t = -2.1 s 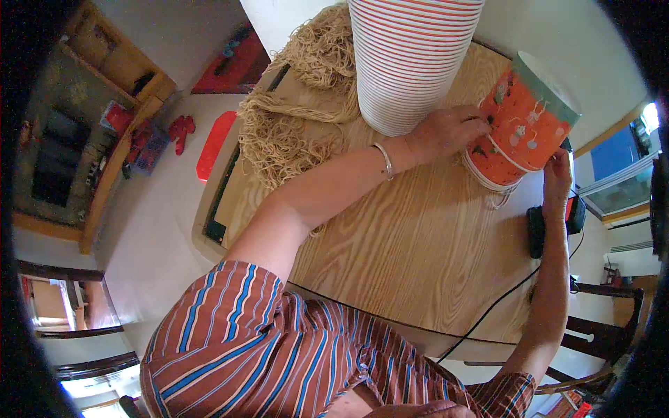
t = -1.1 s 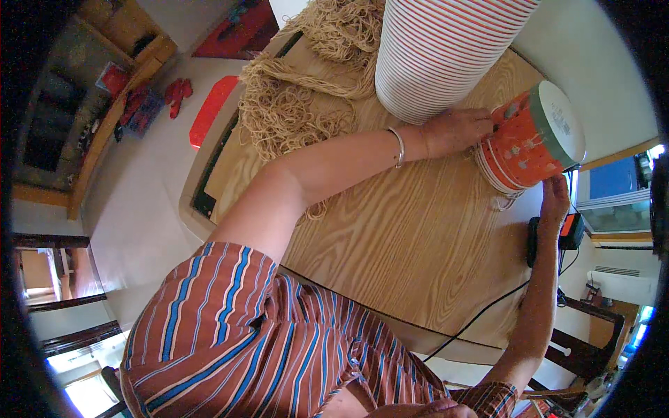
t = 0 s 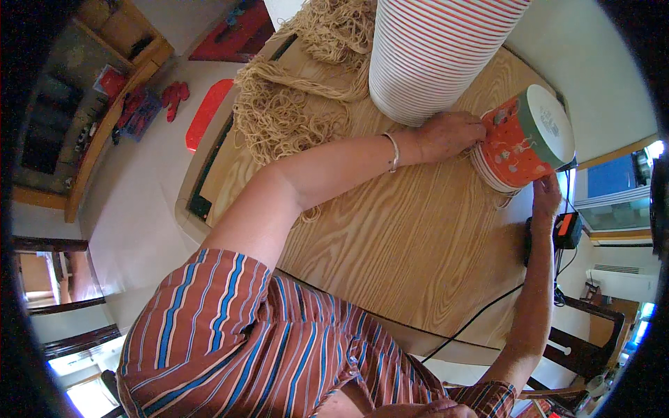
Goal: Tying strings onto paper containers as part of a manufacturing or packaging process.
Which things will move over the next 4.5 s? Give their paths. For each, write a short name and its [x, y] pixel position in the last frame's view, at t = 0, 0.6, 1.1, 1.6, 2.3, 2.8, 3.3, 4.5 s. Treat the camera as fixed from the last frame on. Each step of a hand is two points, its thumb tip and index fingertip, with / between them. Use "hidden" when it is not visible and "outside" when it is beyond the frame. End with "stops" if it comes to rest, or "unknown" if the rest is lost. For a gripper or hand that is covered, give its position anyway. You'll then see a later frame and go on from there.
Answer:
orange paper bucket with green base and string handle: [523, 138] [518, 137] [538, 165] stops
orange paper bucket with green base: hidden hidden hidden hidden hidden hidden [479, 38] [332, 256]
orange paper bucket with green base: hidden hidden hidden hidden hidden hidden [502, 98] [372, 281]
left hand: [476, 144]/[477, 140] [479, 118]/[488, 112] unknown
right hand: [537, 174]/[539, 165] [543, 153]/[546, 141] [569, 165]/[571, 158] [578, 106]/[584, 85] unknown

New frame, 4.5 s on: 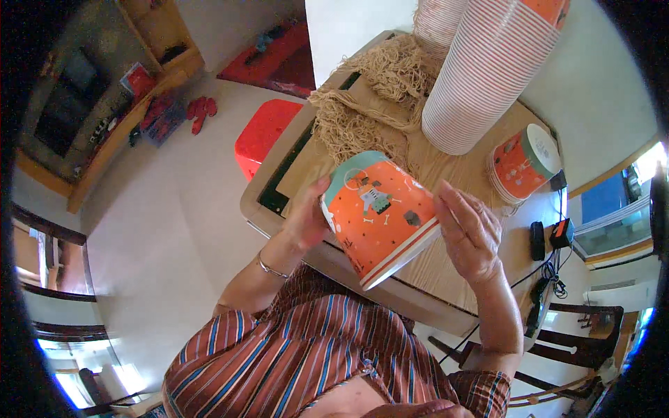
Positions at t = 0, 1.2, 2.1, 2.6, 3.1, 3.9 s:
orange paper bucket with green base: [380, 216] [365, 209] [289, 153] [353, 197] [423, 262] [473, 243]
orange paper bucket with green base: [402, 257] [401, 238] [483, 169] [466, 156] [454, 156] [454, 156]
left hand: [324, 175]/[353, 174] [299, 177]/[328, 171] [213, 167]/[249, 138] [267, 175]/[317, 164] [384, 199]/[413, 217] [351, 184]/[353, 176]
right hand: [445, 231]/[441, 202] [434, 202]/[440, 192] [517, 185]/[515, 180] [508, 154]/[509, 159] [474, 257]/[471, 230] [510, 253]/[510, 233]

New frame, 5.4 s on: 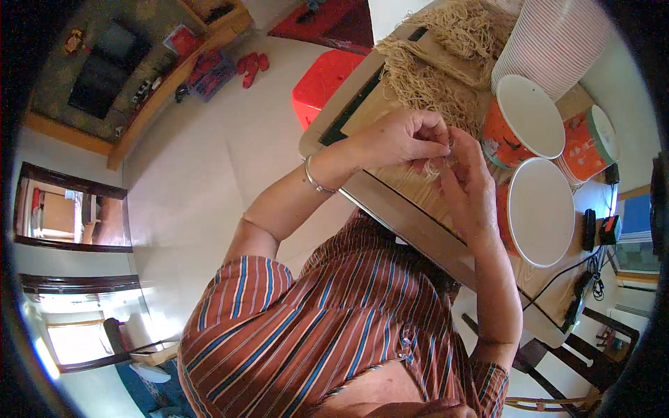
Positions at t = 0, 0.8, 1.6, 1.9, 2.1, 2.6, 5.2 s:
piece of tan twine: [435, 163] [451, 174] [503, 206] [500, 222] [510, 223] [503, 229] [570, 207]
left hand: [444, 151]/[443, 148] [414, 153]/[418, 148] [491, 207]/[495, 195] [514, 172]/[498, 180] [520, 216]/[497, 210] [508, 226]/[499, 220] [543, 147]/[550, 149]
right hand: [446, 170]/[454, 136] [484, 214]/[487, 205] [501, 220]/[505, 214] [511, 228]/[514, 229] [507, 229]/[511, 228] [505, 237]/[513, 233] [625, 255]/[621, 253]

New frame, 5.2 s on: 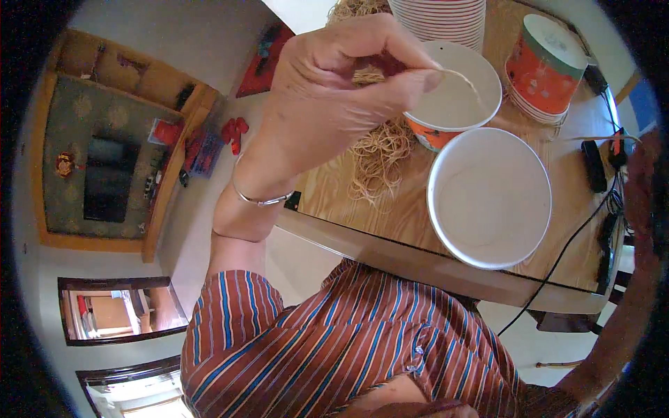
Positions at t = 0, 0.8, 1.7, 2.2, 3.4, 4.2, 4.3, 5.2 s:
piece of tan twine: [512, 127] [502, 192] [476, 179] [466, 195] [457, 210] stops
left hand: [422, 82]/[425, 79] [467, 140]/[473, 138] [467, 170]/[472, 160] [455, 185]/[467, 176] [431, 194]/[436, 181] stops
right hand: [638, 147]/[630, 147] [530, 180]/[531, 151] [490, 176]/[492, 171] [485, 186]/[481, 197] [461, 199]/[460, 206] [455, 198]/[458, 202] [454, 197]/[457, 201] [449, 192]/[448, 195]

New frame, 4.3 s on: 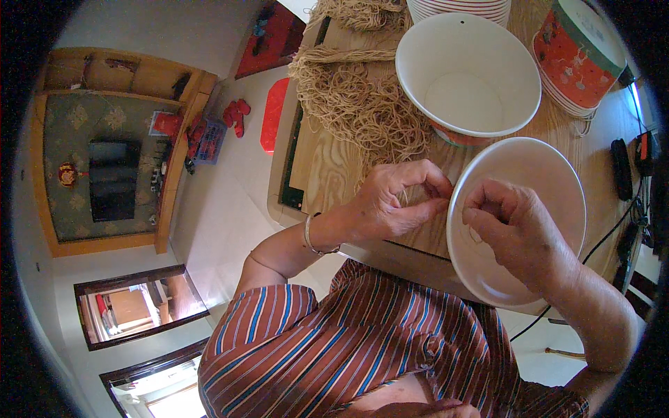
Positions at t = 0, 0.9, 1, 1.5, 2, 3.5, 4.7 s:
left hand: [443, 205]/[446, 194] [443, 206]/[445, 195] [443, 206]/[445, 195] [442, 209]/[446, 198] [429, 178]/[438, 170] [452, 215]/[468, 203] [433, 209]/[440, 192]
right hand: [467, 215]/[471, 219] [462, 209]/[462, 210] [462, 209]/[460, 210] [462, 207]/[461, 211] [478, 222]/[479, 225] [481, 211]/[483, 211] [470, 212]/[471, 213]

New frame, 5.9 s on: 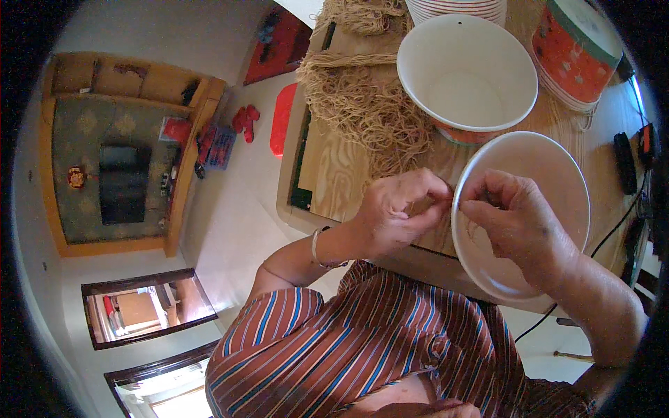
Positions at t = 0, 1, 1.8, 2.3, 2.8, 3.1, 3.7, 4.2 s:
piece of tan twine: [460, 212] [493, 156] [492, 145] hidden hidden hidden [475, 172] [481, 167]
left hand: [439, 204]/[443, 196] [508, 150]/[505, 143] [502, 139]/[507, 128] [469, 201]/[478, 198] [478, 199]/[481, 198] [482, 200]/[481, 193] [469, 178]/[472, 176] [477, 169]/[475, 160]
right hand: [465, 208]/[463, 210] [496, 192]/[489, 165] [491, 162]/[504, 171] [496, 153]/[496, 173] [497, 154]/[494, 179] [490, 161]/[488, 182] [486, 174]/[485, 177] [490, 178]/[492, 173]

